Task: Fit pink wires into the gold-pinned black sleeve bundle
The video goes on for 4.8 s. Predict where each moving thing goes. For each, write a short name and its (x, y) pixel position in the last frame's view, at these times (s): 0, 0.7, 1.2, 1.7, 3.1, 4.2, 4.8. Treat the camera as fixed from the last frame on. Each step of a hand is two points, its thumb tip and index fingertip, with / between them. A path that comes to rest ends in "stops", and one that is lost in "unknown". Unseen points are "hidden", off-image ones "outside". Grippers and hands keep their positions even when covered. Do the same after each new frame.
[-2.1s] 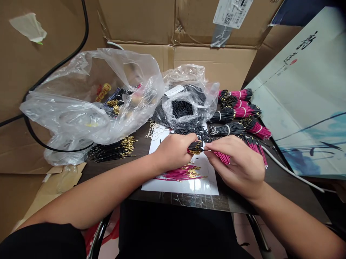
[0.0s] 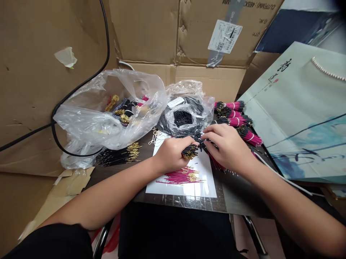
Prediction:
bundle of gold-pinned pink wires with black sleeves: (189, 152) (188, 156) (192, 156) (193, 153) (194, 157) (195, 159) (196, 160)
small black sleeve: hidden hidden hidden (206, 143) (207, 155) hidden hidden
left hand: (189, 151)/(196, 149) (189, 152)/(193, 151) (196, 156)/(197, 153) (204, 155)/(197, 162) (199, 157)/(197, 158) (198, 161)/(199, 163) (200, 162)/(199, 162)
right hand: (208, 145)/(204, 142) (200, 142)/(200, 144) (203, 153)/(200, 150) (211, 148)/(206, 142) (212, 158)/(205, 150) (203, 161)/(204, 154) (203, 161)/(202, 156)

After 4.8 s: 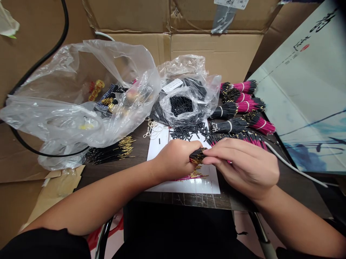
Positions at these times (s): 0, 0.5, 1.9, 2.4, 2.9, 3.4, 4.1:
bundle of gold-pinned pink wires with black sleeves: (197, 156) (196, 156) (196, 158) (195, 159) (195, 164) (198, 165) (198, 164)
left hand: (201, 158)/(201, 158) (198, 158)/(197, 158) (210, 162)/(209, 164) (194, 154)/(196, 151) (203, 165)/(198, 158) (200, 167)/(202, 169) (212, 181)/(207, 190)
right hand: (206, 161)/(204, 155) (210, 160)/(202, 155) (219, 146)/(219, 140) (210, 149)/(207, 141) (203, 167)/(201, 158) (210, 161)/(206, 158) (214, 166)/(209, 163)

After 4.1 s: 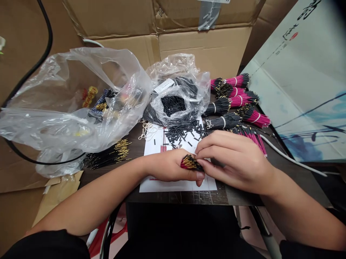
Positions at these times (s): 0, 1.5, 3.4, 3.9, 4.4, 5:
bundle of gold-pinned pink wires with black sleeves: (190, 163) (191, 161) (179, 155) (178, 156) (183, 158) (179, 160)
single gold-pinned pink wire: hidden (200, 162) hidden (211, 145) hidden hidden
left hand: (204, 178)/(200, 187) (195, 163)/(197, 155) (189, 155)/(195, 154) (193, 153)/(191, 157) (198, 160)/(192, 164) (196, 161)/(191, 165)

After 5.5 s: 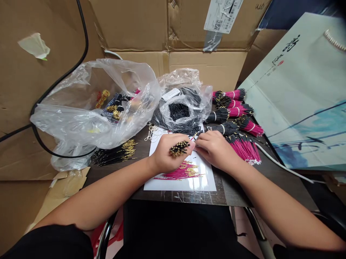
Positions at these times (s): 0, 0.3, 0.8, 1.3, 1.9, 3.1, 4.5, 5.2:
bundle of gold-pinned pink wires with black sleeves: (179, 149) (183, 154) (189, 158) (190, 160) (189, 151) (182, 144) (186, 143) (181, 132)
left hand: (195, 148)/(189, 156) (197, 152)/(192, 157) (199, 158)/(194, 160) (201, 159)/(196, 161) (204, 157)/(203, 159) (202, 147)/(192, 159) (205, 149)/(185, 160) (198, 134)/(197, 131)
right hand: (196, 147)/(195, 147) (194, 147)/(194, 150) (206, 145)/(197, 138) (203, 146)/(197, 144) (207, 141)/(203, 141) (208, 152)/(201, 146) (203, 153)/(201, 146) (210, 144)/(208, 138)

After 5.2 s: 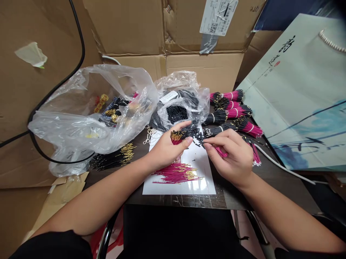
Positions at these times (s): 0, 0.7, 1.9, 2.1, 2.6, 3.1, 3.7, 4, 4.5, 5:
bundle of gold-pinned pink wires with black sleeves: (179, 136) (183, 148) (183, 155) (186, 156) (188, 158) (183, 151) (193, 164) stops
single gold-pinned pink wire: hidden hidden hidden hidden hidden hidden (219, 146) (215, 154) (206, 157) hidden
left hand: (195, 138)/(195, 134) (196, 150)/(193, 156) (183, 155)/(191, 154) (187, 154)/(190, 155) (187, 156)/(191, 155) (191, 151)/(192, 152) (199, 164)/(190, 168) (196, 165)/(194, 167) (191, 164)/(195, 163) (190, 165)/(196, 164)
right hand: (207, 147)/(206, 141) (202, 154)/(196, 147) (205, 153)/(200, 149) (203, 154)/(198, 149) (202, 152)/(198, 141) (211, 144)/(200, 140) (216, 149)/(227, 131) (215, 158)/(233, 138) (207, 162)/(216, 148) (201, 165)/(194, 155)

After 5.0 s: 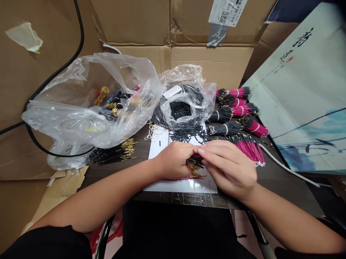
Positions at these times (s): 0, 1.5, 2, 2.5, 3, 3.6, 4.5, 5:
bundle of gold-pinned pink wires with black sleeves: (195, 163) (180, 150) (188, 158) (187, 156) (191, 154) (192, 150) (179, 140) (186, 150)
small black sleeve: hidden hidden hidden hidden (200, 157) (200, 155) (204, 176) (210, 199)
left hand: (193, 163)/(199, 162) (196, 149)/(179, 155) (199, 156)/(194, 158) (198, 154)/(195, 159) (195, 154)/(197, 152) (191, 150)/(191, 149) (186, 118)/(186, 141) (196, 131)/(198, 155)
right hand: (205, 163)/(200, 153) (202, 141)/(199, 140) (203, 151)/(199, 148) (205, 149)/(202, 148) (204, 163)/(202, 158) (204, 163)/(201, 160) unknown

